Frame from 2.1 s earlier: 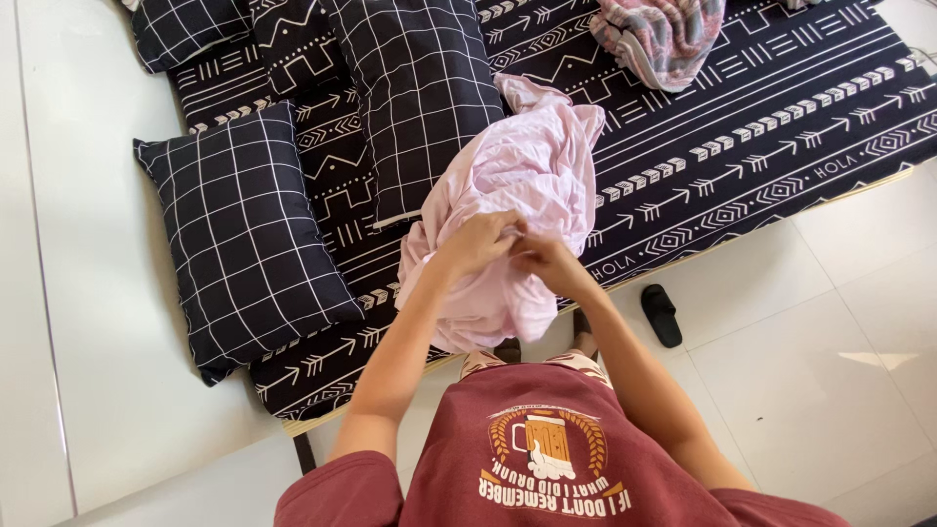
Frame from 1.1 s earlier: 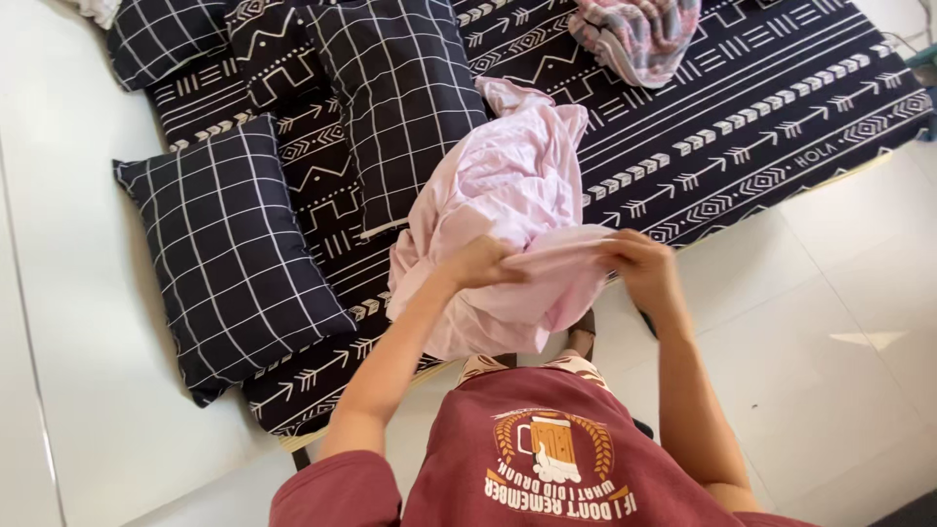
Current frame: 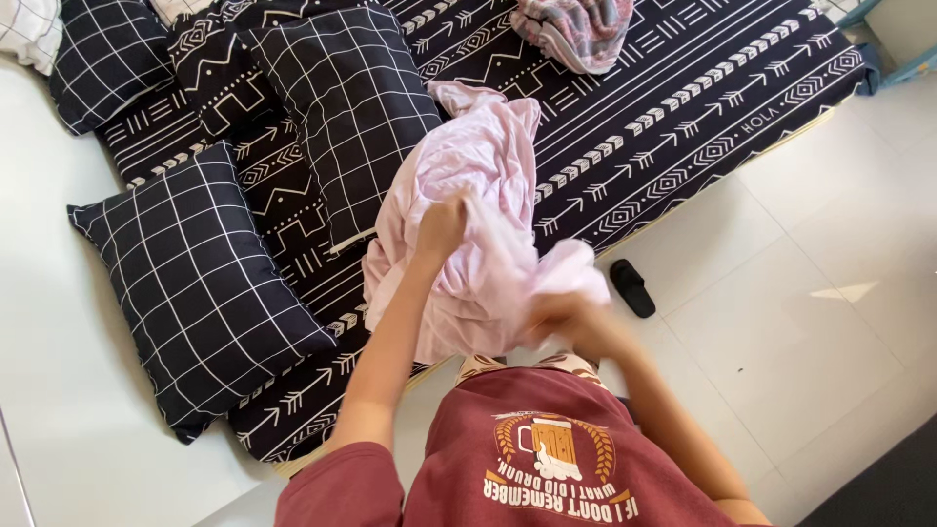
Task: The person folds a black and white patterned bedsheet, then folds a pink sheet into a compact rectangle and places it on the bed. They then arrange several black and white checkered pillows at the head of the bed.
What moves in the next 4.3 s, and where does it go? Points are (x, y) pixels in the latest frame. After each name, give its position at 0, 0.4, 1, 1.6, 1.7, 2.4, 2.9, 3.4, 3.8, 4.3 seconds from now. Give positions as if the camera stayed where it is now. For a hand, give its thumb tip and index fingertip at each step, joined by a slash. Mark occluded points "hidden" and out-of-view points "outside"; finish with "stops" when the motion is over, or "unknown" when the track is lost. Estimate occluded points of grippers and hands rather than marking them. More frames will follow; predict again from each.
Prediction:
pink sheet: (468, 234) (481, 233) (522, 209) (502, 232) (499, 234) (461, 312) (460, 321) (495, 315) (500, 255) (496, 209)
left hand: (472, 213)/(477, 208) (515, 209)/(531, 198) (601, 252)/(587, 230) (492, 293)/(481, 277) (470, 305)/(457, 290) outside (464, 406)/(432, 411) (491, 414)/(471, 410) (508, 359)/(481, 359) (487, 356)/(478, 354)
right hand: (546, 334)/(531, 323) (589, 304)/(586, 299) (634, 249)/(631, 244) (673, 194)/(671, 196) (684, 181)/(685, 183) (377, 293)/(373, 299) outside (465, 410)/(454, 410) (481, 357)/(470, 357) (511, 345)/(496, 340)

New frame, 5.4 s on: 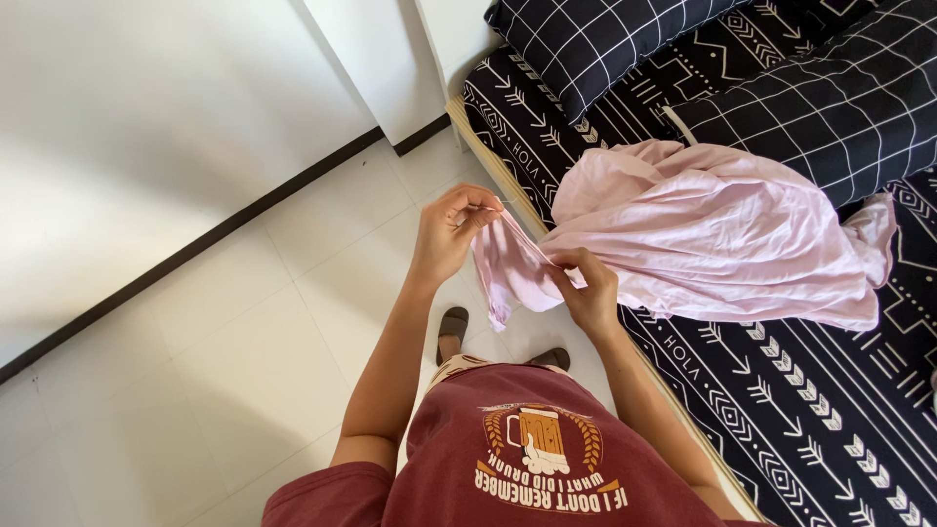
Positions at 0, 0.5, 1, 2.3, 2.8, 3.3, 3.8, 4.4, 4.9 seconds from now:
pink sheet: (703, 234) (706, 239) (713, 239) (710, 236) (661, 233) (648, 220) (617, 190) (606, 190) (631, 243)
left hand: (495, 210)/(496, 209) (492, 201)/(491, 200) (498, 213)/(495, 212) (500, 269)/(502, 238) (509, 205)/(506, 203) (478, 144)/(476, 148) (417, 112)/(419, 111) (526, 27)/(523, 44) (600, 26)/(598, 26)
right hand: (551, 269)/(559, 259) (647, 241)/(643, 240) (561, 278)/(568, 266) (546, 270)/(545, 258) (555, 295)/(561, 288) (610, 285)/(610, 270) (556, 221)/(558, 215) (757, 311)/(778, 320) (661, 356)/(673, 373)

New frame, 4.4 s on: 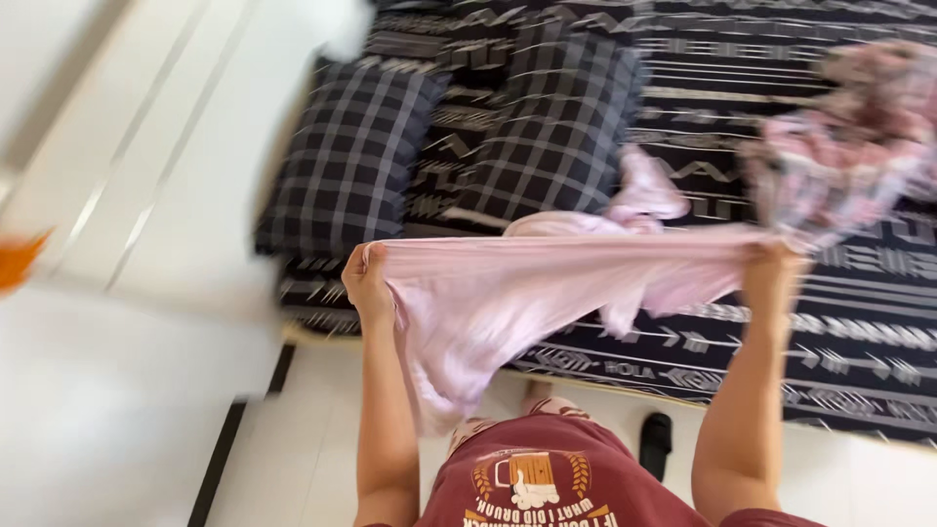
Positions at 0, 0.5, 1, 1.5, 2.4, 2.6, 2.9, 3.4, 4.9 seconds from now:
pink sheet: (549, 285) (597, 295) (556, 282) (558, 270) (549, 262) (571, 241) (578, 259) (598, 249) (572, 242)
left hand: (380, 244)/(386, 253) (414, 176)/(410, 176) (373, 191)/(373, 187) (418, 229)/(422, 200) (433, 170)/(435, 176) (479, 161)/(478, 159) (490, 163)/(488, 161) (506, 186)/(503, 179) (453, 148)/(449, 145)
right hand: (718, 256)/(735, 249) (698, 344)/(719, 349) (682, 278)/(688, 276) (572, 255)/(572, 249) (673, 220)/(688, 209) (657, 253)/(671, 247) (593, 293)/(588, 292) (509, 220)/(514, 206) (548, 287)/(555, 278)

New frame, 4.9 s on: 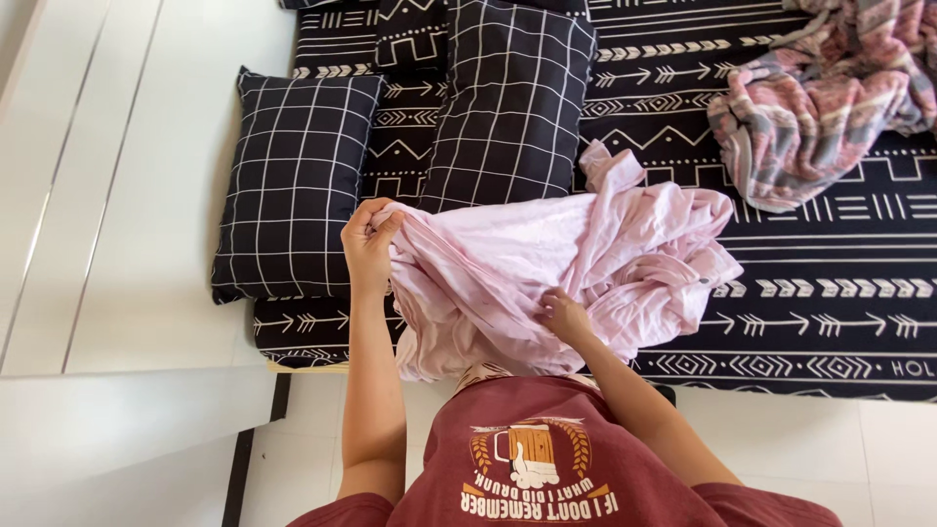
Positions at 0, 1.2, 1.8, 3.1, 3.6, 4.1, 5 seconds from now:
pink sheet: (549, 275) (551, 283) (549, 281) (534, 296) (541, 277) stops
left hand: (399, 211)/(395, 207) (377, 245)/(375, 243) (384, 253)/(381, 249) (411, 214)/(417, 229) (440, 210)/(439, 219) (402, 209)/(409, 224) (401, 209)/(407, 225)
right hand: (533, 313)/(540, 301) (668, 260)/(669, 252) (695, 244)/(698, 239) (609, 291)/(604, 282) (604, 310)/(605, 308) (663, 257)/(667, 257) (673, 245)/(677, 243)

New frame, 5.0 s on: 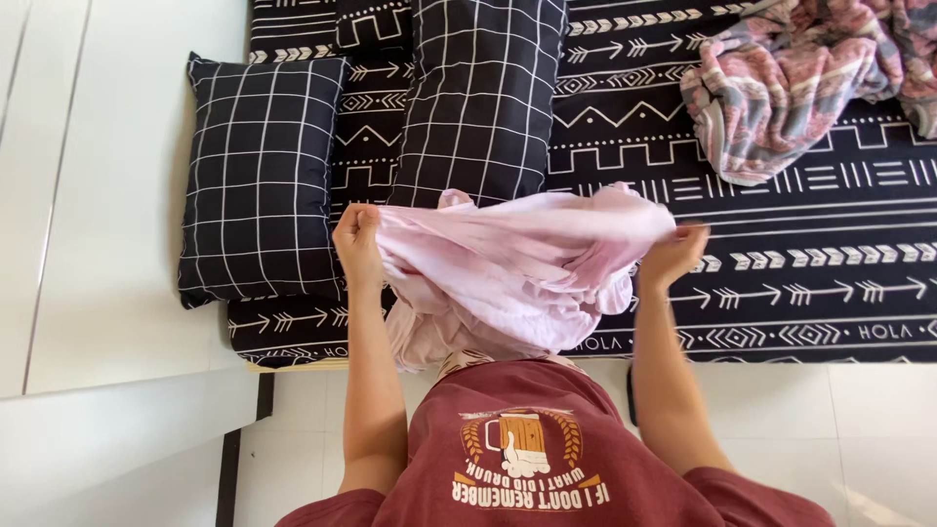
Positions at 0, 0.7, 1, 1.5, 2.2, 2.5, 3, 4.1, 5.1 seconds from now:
pink sheet: (515, 266) (513, 264) (513, 267) (502, 274) (509, 275) (508, 282) (533, 286) (530, 280) (527, 281)
left hand: (371, 204)/(379, 220) (378, 202)/(384, 220) (378, 202)/(384, 221) (339, 222)/(345, 230) (330, 267)/(337, 270) (383, 263)/(373, 257) (521, 235)/(521, 230) (468, 235)/(462, 231) (493, 315)/(509, 313)
right hand: (654, 228)/(658, 227) (574, 293)/(562, 280) (548, 309)/(549, 297) (653, 247)/(665, 240) (673, 242)/(684, 243) (614, 232)/(631, 230) (564, 277)/(566, 267) (626, 246)/(635, 239) (526, 274)/(518, 272)

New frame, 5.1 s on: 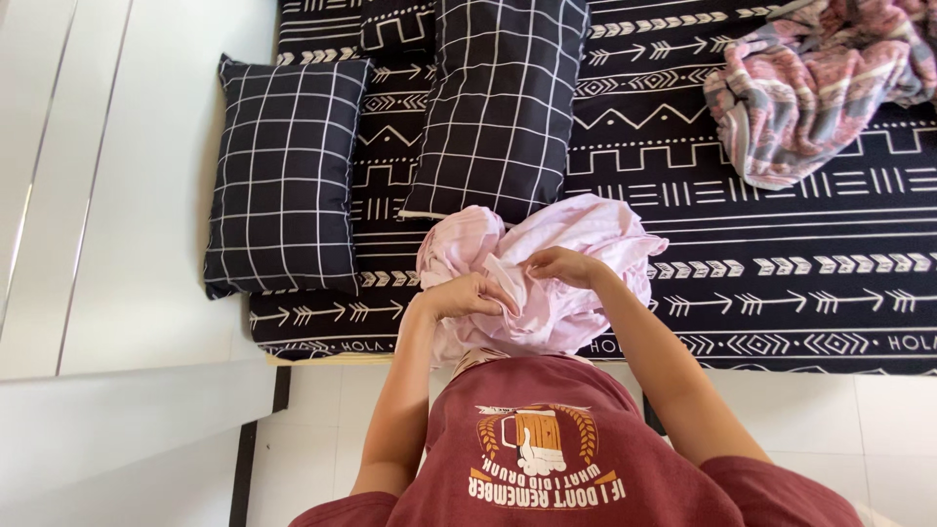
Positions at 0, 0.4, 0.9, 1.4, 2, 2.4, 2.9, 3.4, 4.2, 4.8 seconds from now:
pink sheet: (534, 281) (527, 281) (529, 280) (526, 282) (520, 278) (514, 278) (495, 302) (446, 325) outside outside
left hand: (500, 314)/(515, 312) (471, 298)/(484, 296) (471, 266)/(478, 259) (473, 255)/(477, 246) (474, 262)/(479, 253) (456, 295)/(438, 270) (427, 355)/(436, 327) (443, 390)/(455, 385) outside outside
right hand: (533, 275)/(525, 272) (563, 233)/(558, 227) (595, 233)/(590, 227) (618, 248)/(611, 241) (609, 253)/(602, 246) (616, 216)/(616, 200) (567, 300)/(572, 292) (426, 435)/(443, 417) outside outside

